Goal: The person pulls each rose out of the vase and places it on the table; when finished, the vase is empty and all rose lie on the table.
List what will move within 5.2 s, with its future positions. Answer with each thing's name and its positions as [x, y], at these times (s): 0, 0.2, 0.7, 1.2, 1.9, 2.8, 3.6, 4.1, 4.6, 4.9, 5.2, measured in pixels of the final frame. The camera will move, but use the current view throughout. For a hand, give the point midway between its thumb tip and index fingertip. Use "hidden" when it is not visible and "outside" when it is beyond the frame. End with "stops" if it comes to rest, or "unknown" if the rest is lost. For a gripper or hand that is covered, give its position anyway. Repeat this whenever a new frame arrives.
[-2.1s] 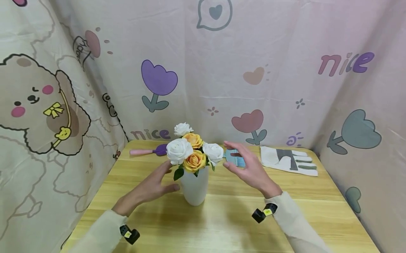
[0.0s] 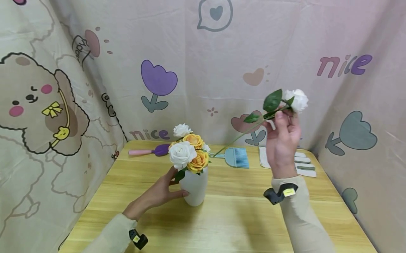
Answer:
white rose: [289, 103] [303, 108] [314, 144] [317, 167] [307, 185] [302, 186] stops
white rose: [206, 148] [206, 148] [206, 148] [206, 148] [206, 148] [206, 148] [206, 148] [206, 148] [210, 137] [211, 125] [207, 121]
right hand: [277, 108] [293, 110] [310, 152] [313, 176] [305, 193] [303, 185] [240, 160] [203, 163] [203, 151] [205, 142] [202, 139]

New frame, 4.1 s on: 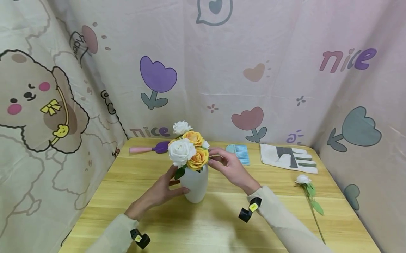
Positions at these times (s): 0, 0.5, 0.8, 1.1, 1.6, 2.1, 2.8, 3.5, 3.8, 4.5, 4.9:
white rose: [206, 145] [210, 134] [211, 122] [206, 118] [204, 115] [226, 93] [298, 86] [286, 149] [281, 165] [274, 179] [275, 178]
right hand: [203, 161] [203, 148] [204, 140] [202, 136] [199, 130] [220, 107] [286, 99] [284, 160] [276, 177] [275, 187] [278, 186]

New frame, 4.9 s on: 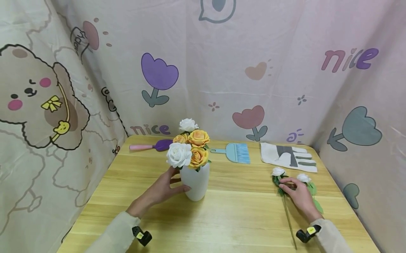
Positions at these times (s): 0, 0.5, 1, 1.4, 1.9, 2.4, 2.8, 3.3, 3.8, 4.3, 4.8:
yellow rose: [199, 138] [199, 138] [199, 138] [199, 138] [198, 136] [226, 104] [272, 85] [274, 109] [267, 149] [256, 172] [256, 176]
right hand: [278, 184] [280, 172] [249, 152] [211, 150] [199, 150] [220, 120] [260, 99] [267, 121] [263, 158] [253, 181] [254, 183]

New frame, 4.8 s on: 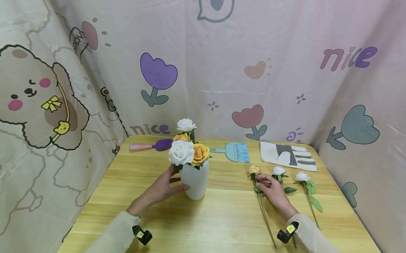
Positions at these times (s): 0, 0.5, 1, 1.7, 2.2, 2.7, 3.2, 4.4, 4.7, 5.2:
yellow rose: [200, 154] [200, 154] [200, 154] [204, 147] [214, 125] [240, 105] [287, 89] [233, 161] [230, 170] [228, 174]
right hand: [254, 182] [255, 167] [222, 163] [197, 163] [207, 142] [229, 119] [272, 100] [230, 171] [227, 179] [228, 182]

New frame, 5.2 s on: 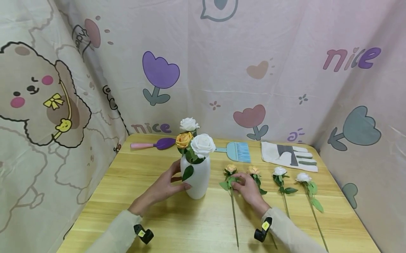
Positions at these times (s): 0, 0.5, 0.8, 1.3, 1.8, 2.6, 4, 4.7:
white rose: [189, 124] [189, 124] [189, 124] [189, 124] [189, 124] [189, 124] [211, 128] [171, 84]
white vase: [196, 178] [196, 178] [196, 178] [199, 178] [210, 179] stops
left hand: [183, 172] [183, 172] [183, 172] [187, 172] [199, 173] [195, 162] [206, 141] [172, 94]
right hand: [229, 182] [221, 165] [203, 166] [202, 168] [214, 170] stops

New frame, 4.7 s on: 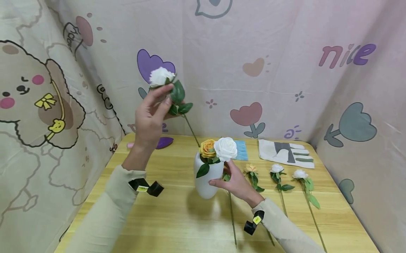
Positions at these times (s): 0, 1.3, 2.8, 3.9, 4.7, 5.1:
white rose: [166, 82] [175, 158] [178, 170] stops
yellow rose: [208, 148] [208, 148] [208, 148] [205, 137] [169, 91] [128, 77]
left hand: [167, 93] [173, 164] [185, 157] [204, 152] [180, 107] [142, 90]

